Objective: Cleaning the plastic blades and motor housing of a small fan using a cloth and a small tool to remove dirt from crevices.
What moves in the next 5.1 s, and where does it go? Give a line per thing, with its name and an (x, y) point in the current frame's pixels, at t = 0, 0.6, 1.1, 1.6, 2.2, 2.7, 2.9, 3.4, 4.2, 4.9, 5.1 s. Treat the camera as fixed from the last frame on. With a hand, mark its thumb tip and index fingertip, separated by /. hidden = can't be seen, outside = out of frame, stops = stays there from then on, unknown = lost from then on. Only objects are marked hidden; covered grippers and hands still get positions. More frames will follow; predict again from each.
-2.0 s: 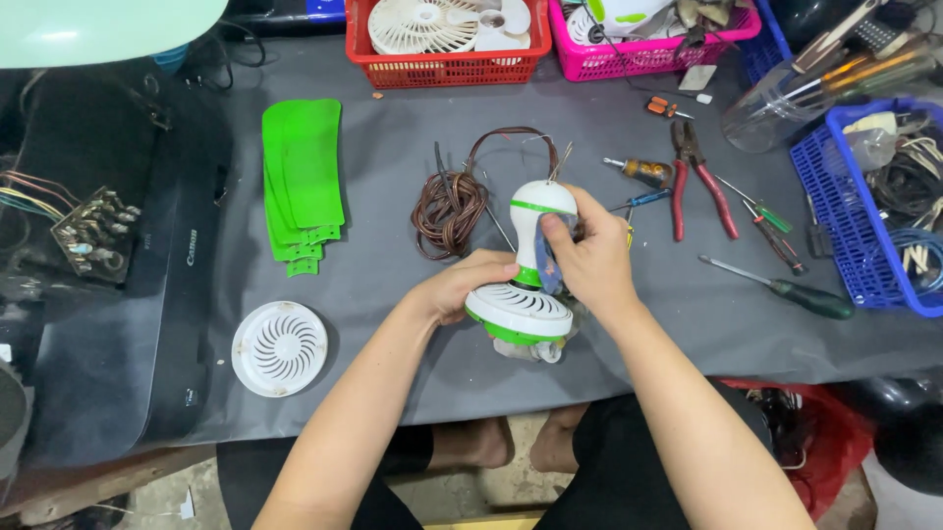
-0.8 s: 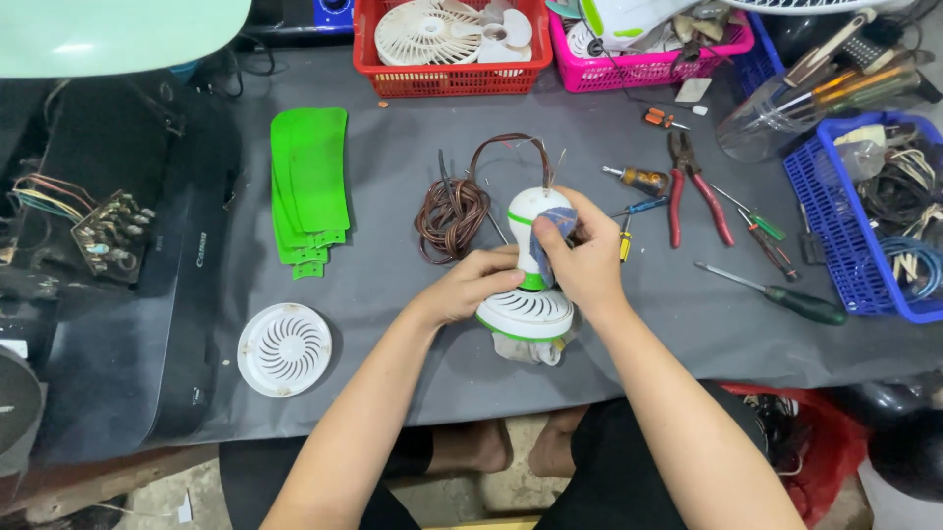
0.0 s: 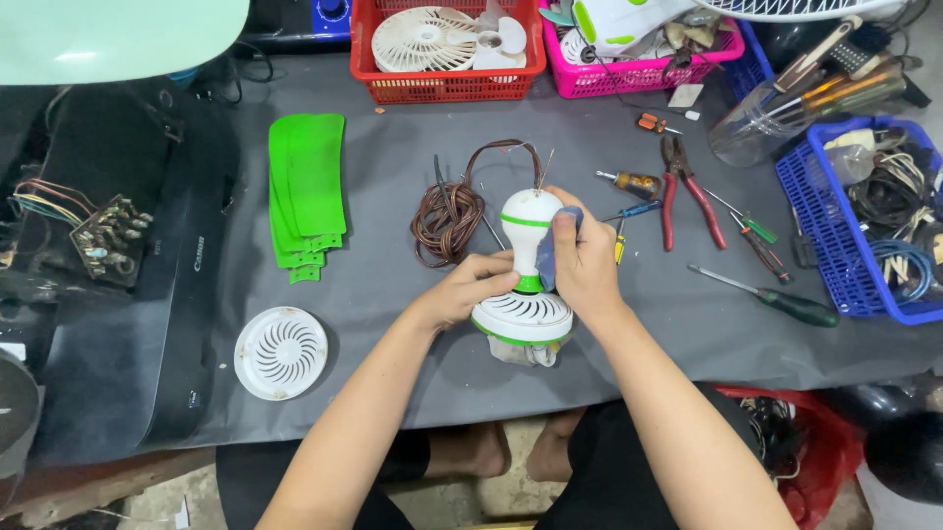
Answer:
white and green fan motor housing: (526, 278) (522, 280) (503, 278) (490, 252) (534, 294) (456, 247) (449, 251) (373, 196) (386, 169) stops
gray, blue and yellow cloth: (553, 272) (540, 289) (538, 293) (605, 284) (571, 266) (573, 310) (483, 376) (539, 314) (533, 310) (517, 296) (517, 296)
coiled brown power cord: (446, 221) (446, 221) (446, 221) (446, 221) (446, 221) (446, 221) (446, 221) (445, 241) (443, 209) (446, 198) (445, 195)
left hand: (526, 280)/(546, 286) (508, 280)/(527, 291) (493, 271)/(510, 284) (484, 256)/(498, 252) (534, 299)/(527, 286) (451, 256)/(463, 256) (455, 264)/(465, 263) (384, 202)/(392, 201) (441, 202)/(377, 171) (439, 199)/(366, 166) (439, 200)/(367, 166)
right hand: (566, 211)/(546, 190) (544, 217)/(524, 197) (551, 208)/(527, 204) (658, 173)/(643, 211) (544, 247)/(548, 242) (631, 212)/(613, 219) (533, 311)/(496, 262) (555, 240)/(552, 229) (505, 271)/(508, 267) (466, 215)/(459, 173) (471, 200)/(457, 181)

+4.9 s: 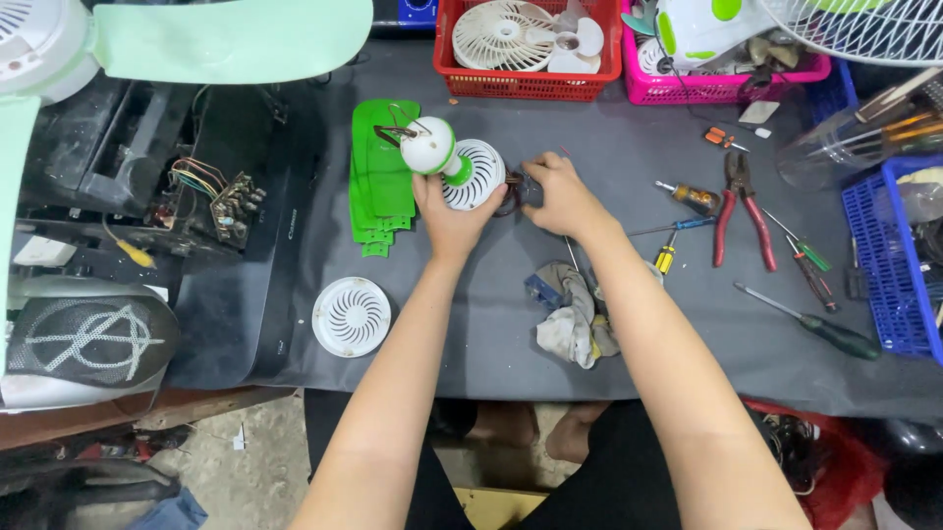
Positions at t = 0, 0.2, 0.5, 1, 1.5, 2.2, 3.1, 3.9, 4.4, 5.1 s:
white and green fan motor housing: (455, 163) (455, 163) (456, 164) (457, 163) (458, 162) (486, 133) (487, 111) (508, 96) (495, 82) (463, 95)
coiled brown power cord: (510, 193) (510, 190) (511, 190) (511, 191) (511, 191) (519, 183) (523, 164) (526, 156) (523, 143) (527, 127)
left hand: (499, 190)/(438, 153) (499, 191)/(438, 154) (501, 190)/(439, 151) (502, 191)/(438, 149) (504, 192)/(438, 151) (521, 181)/(471, 135) (508, 158)/(469, 111) (518, 147)/(492, 92) (504, 133)/(479, 86) (488, 129)/(455, 108)
right hand: (524, 208)/(522, 168) (530, 195)/(520, 176) (529, 183)/(523, 181) (569, 164)/(563, 160) (556, 174)/(553, 172) (561, 159)/(561, 147) (602, 162)/(602, 157) (566, 153)/(566, 154) (555, 174)/(559, 177) (588, 246)/(586, 230)

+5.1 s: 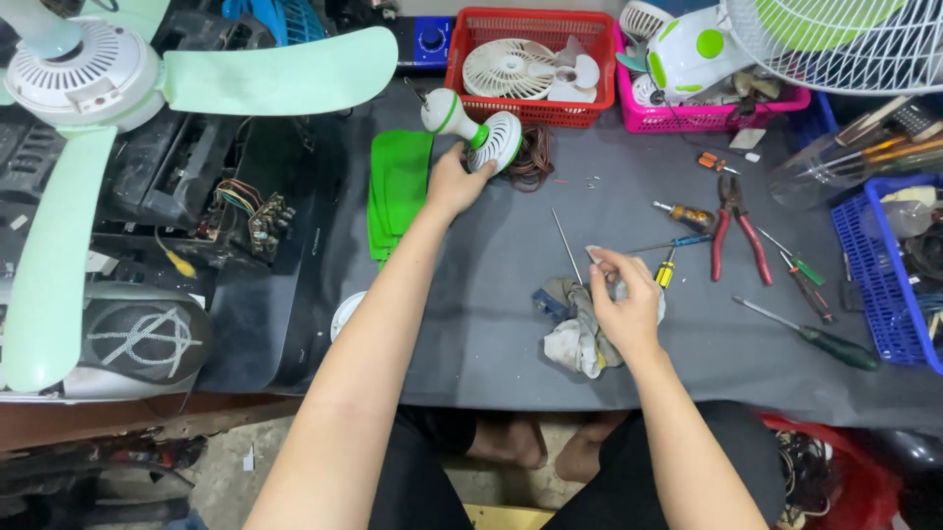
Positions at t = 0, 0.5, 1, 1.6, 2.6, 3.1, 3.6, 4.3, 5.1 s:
gray, blue and yellow cloth: (585, 324) (601, 325) (599, 326) (595, 329) (607, 318) (602, 317) (610, 314) (629, 308) (631, 316)
green plastic fan blade: (402, 184) (408, 185) (410, 193) (500, 273) (524, 275) (540, 272) (561, 290) (560, 295) (566, 300)
left hand: (498, 163)/(467, 144) (437, 229)/(396, 192) (421, 233)/(384, 191) (500, 337)/(460, 290) (518, 338)/(522, 304) (503, 292)/(535, 290) (496, 337)/(539, 290) (487, 321)/(554, 297) (488, 329)/(535, 285)
right hand: (594, 267)/(593, 253) (560, 284)/(555, 280) (567, 318)/(558, 291) (613, 267)/(604, 266) (659, 260)/(661, 269) (631, 257)/(638, 252) (626, 272)/(640, 238) (552, 318)/(539, 291) (534, 349)/(522, 310)

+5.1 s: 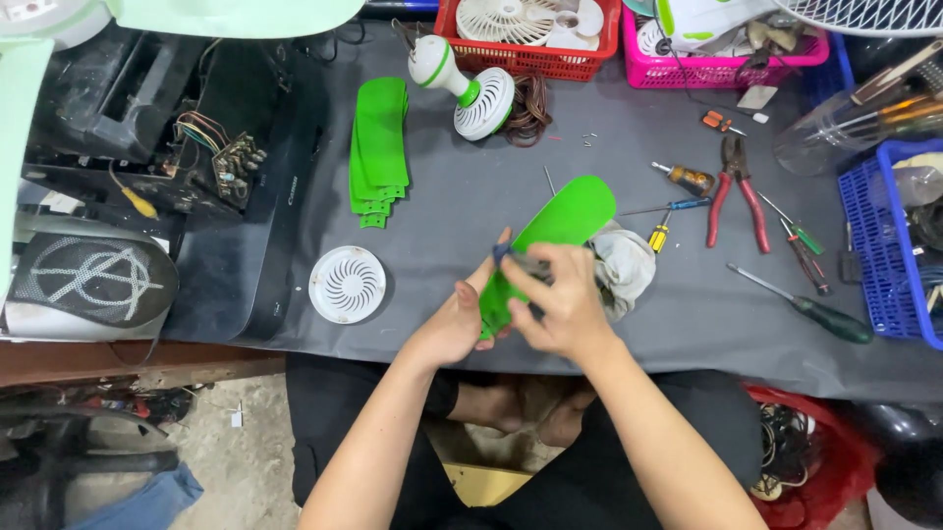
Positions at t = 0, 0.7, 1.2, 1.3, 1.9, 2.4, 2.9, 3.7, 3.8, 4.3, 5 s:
gray, blue and yellow cloth: (613, 271) (633, 252) (621, 247) (632, 257) (610, 269) (614, 271) (614, 270) (610, 263) (607, 268) (612, 258) (615, 269)
green plastic fan blade: (542, 247) (543, 267) (532, 257) (537, 255) (525, 240) (526, 244) (508, 238) (526, 238) (531, 225) (539, 214) (547, 253)
left hand: (458, 277)/(517, 238) (476, 278)/(538, 256) (472, 283)/(521, 251) (478, 271)/(526, 247) (479, 278)/(508, 244) (471, 287)/(506, 250) (430, 264)/(489, 222) (431, 262)/(507, 222) (447, 241)/(504, 223) (468, 231)/(514, 202) (496, 289)/(537, 253)
right hand: (511, 304)/(501, 264) (578, 251)/(576, 209) (581, 239)/(573, 208) (555, 254)/(556, 222) (500, 290)/(497, 247) (482, 313)/(481, 259) (468, 346)/(469, 283) (524, 283)/(517, 239) (491, 329)/(486, 283) (512, 311)/(507, 277) (558, 250)/(551, 237)

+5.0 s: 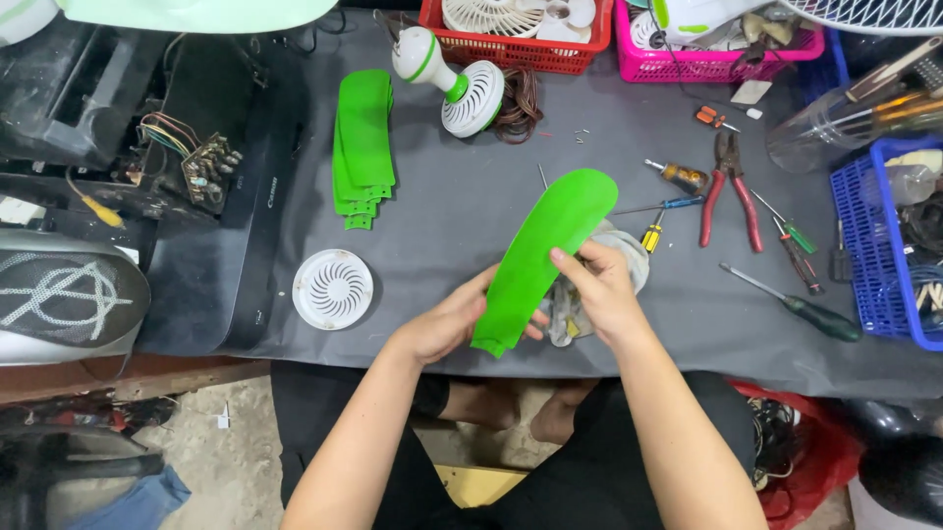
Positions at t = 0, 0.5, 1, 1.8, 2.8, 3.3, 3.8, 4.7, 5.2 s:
green plastic fan blade: (538, 258) (501, 236) (489, 252) (497, 272) (520, 267) (520, 258) (528, 258) (505, 262) (497, 259)
left hand: (486, 297)/(528, 257) (471, 254)/(495, 248) (461, 269)/(496, 273) (485, 300)/(496, 304) (503, 311)/(521, 248) (495, 298)/(526, 261) (481, 286)/(530, 284) (452, 268)/(506, 281) (446, 262)/(502, 270)
right hand: (549, 254)/(542, 239) (509, 320)/(504, 279) (488, 324)/(482, 278) (549, 251)/(547, 205) (537, 256)/(554, 207) (504, 282)/(524, 217) (589, 233)/(575, 201) (501, 268)/(501, 264) (502, 276)/(503, 277)

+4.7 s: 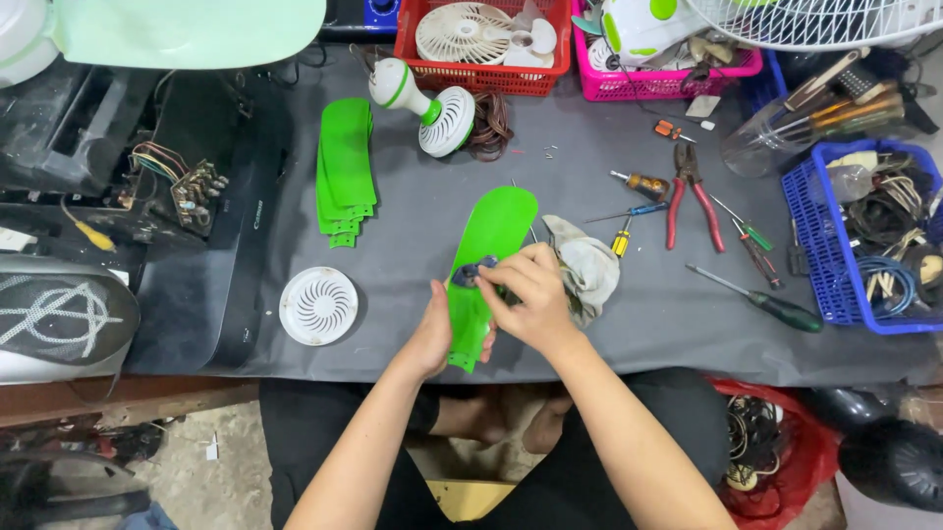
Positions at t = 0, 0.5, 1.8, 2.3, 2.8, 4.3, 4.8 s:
gray, blue and yellow cloth: (581, 269) (578, 269) (583, 272) (582, 276) (547, 295) (583, 272) (590, 273)
green plastic fan blade: (483, 272) (476, 270) (492, 288) (505, 278) (509, 278) (500, 295) (506, 288)
left hand: (433, 281)/(486, 291) (427, 275)/(482, 280) (479, 304)/(507, 310) (504, 333)/(516, 299) (499, 331)/(518, 299) (488, 326)/(504, 323) (513, 332)/(519, 310)
right hand: (479, 278)/(478, 274) (481, 285)/(481, 286) (495, 262)/(503, 275) (542, 227)/(545, 246) (564, 221)/(564, 242) (539, 235)/(544, 249) (516, 245)/(522, 258)

